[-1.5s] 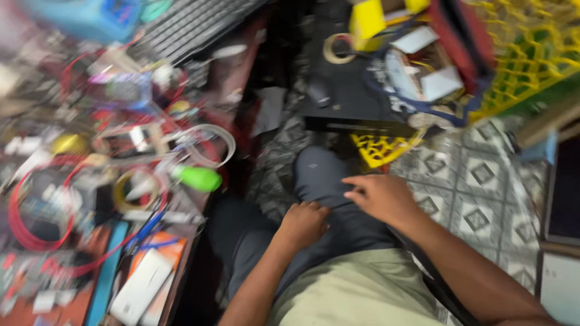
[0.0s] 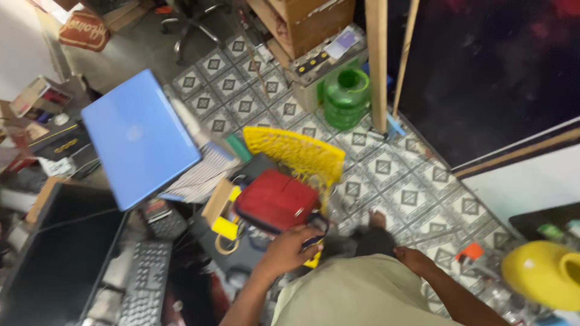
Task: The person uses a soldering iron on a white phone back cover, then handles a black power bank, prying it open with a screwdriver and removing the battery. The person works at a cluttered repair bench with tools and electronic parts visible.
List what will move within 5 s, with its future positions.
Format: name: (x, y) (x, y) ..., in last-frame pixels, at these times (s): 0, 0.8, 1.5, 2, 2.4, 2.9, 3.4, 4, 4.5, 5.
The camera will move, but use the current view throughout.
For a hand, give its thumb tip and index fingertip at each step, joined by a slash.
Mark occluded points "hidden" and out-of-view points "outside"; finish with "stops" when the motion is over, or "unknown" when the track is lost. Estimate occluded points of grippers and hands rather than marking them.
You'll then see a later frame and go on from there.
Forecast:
black power bank with built-in cables: hidden hidden hidden hidden hidden (395, 269) outside outside outside outside
left hand: (319, 248)/(319, 235) (365, 93)/(363, 85) (304, 103)/(299, 104) (310, 112)/(304, 114) (327, 131)/(320, 135) (419, 244)/(413, 309) outside outside outside outside
right hand: (378, 239)/(382, 239) (360, 80)/(357, 76) outside unknown

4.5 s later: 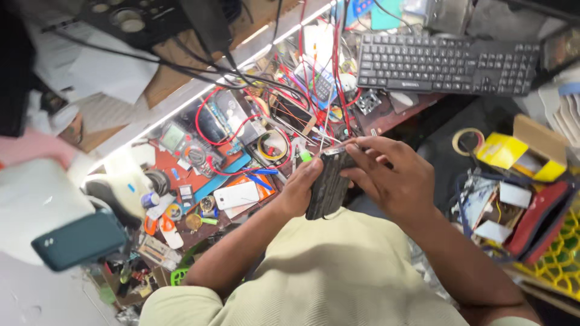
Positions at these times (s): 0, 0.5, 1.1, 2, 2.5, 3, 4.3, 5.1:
black power bank with built-in cables: (328, 184) (300, 188) (268, 256) (267, 267) (257, 238) (238, 245) (237, 268) (257, 282)
left hand: (316, 160)/(347, 151) (288, 166)/(312, 161) (255, 243)/(272, 220) (266, 246)/(277, 231) (237, 225)/(254, 210) (201, 243)/(217, 220) (220, 265)/(212, 248) (277, 290)/(233, 308)
right hand: (343, 173)/(349, 148) (312, 179)/(320, 173) (279, 246)/(278, 241) (271, 263)/(272, 253) (266, 252)/(280, 250) (293, 275)/(291, 275) (267, 286)/(253, 264) (268, 267)/(271, 262)

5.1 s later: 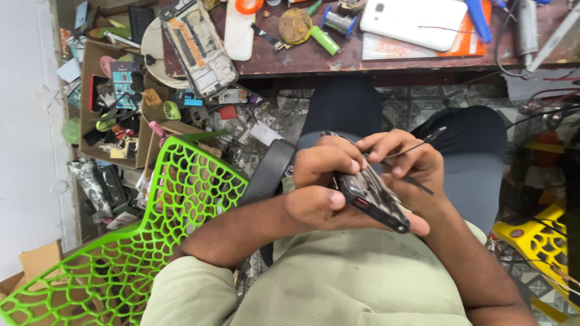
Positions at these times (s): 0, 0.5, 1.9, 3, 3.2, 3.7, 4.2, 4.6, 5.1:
black power bank with built-in cables: (364, 188) (375, 188) (383, 163) (370, 151) (383, 122) (378, 143) (381, 146) (374, 131) (378, 132)
left hand: (415, 222)/(335, 195) (394, 217)/(350, 204) (383, 149)/(385, 127) (362, 115)/(365, 84) (385, 133)/(355, 76) (381, 156)/(357, 85) (391, 159)/(358, 85) (384, 152)/(349, 82) (390, 161)/(359, 88)
right hand: (377, 181)/(395, 174) (374, 176)/(395, 165) (377, 201)/(369, 165) (395, 166)/(366, 149) (387, 156)/(386, 135) (389, 162)/(394, 133) (395, 161)/(397, 138) (386, 181)/(386, 123) (391, 184)/(379, 139)

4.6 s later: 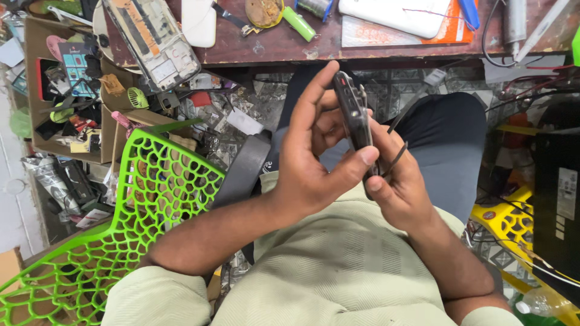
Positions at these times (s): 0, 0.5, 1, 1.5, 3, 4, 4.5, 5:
black power bank with built-in cables: (357, 129) (361, 129) (358, 133) (376, 172) (362, 181) (327, 137) (354, 159) (422, 175)
left hand: (368, 153)/(329, 75) (375, 163)/(340, 82) (386, 156)/(326, 93) (393, 205)/(353, 129) (359, 248)/(353, 150) (263, 122)/(306, 79) (278, 109)/(345, 114) (370, 137)/(354, 106)
right hand: (370, 184)/(369, 118) (374, 184)/(362, 134) (351, 168)/(348, 130) (364, 191)/(351, 138) (435, 150)/(434, 131) (443, 204)/(408, 177) (434, 238)/(413, 214) (448, 245)/(447, 228)

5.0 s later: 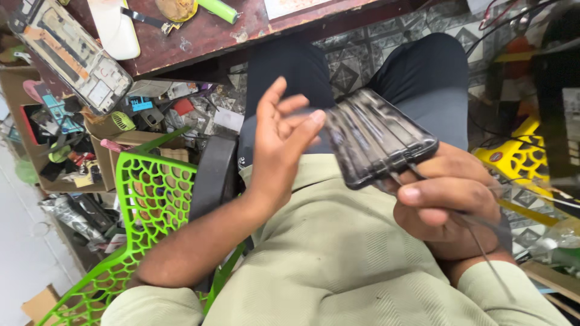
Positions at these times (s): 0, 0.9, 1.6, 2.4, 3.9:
black power bank with built-in cables: (376, 138) (365, 213) (361, 212) (330, 135) (292, 126)
left hand: (317, 108)/(302, 78) (367, 223)/(364, 166) (372, 212)/(355, 163) (354, 155)/(344, 111) (266, 101)/(283, 107)
right hand: (414, 207)/(414, 189) (462, 254)/(418, 247) (459, 251)/(419, 249) (376, 128)/(387, 52) (316, 158)/(306, 120)

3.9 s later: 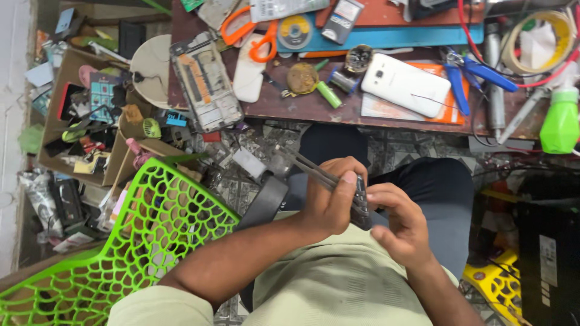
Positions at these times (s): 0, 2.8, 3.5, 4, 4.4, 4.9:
black power bank with built-in cables: (359, 201) (365, 161) (373, 224) (371, 222) (372, 222) (359, 200)
yellow-handled screwdriver: hidden hidden (463, 259) (419, 282) (435, 272) (427, 263)
left hand: (354, 177)/(359, 185) (378, 180)/(377, 142) (382, 225)/(398, 204) (387, 223)/(396, 201) (385, 226)/(400, 200) (384, 219)/(408, 198)

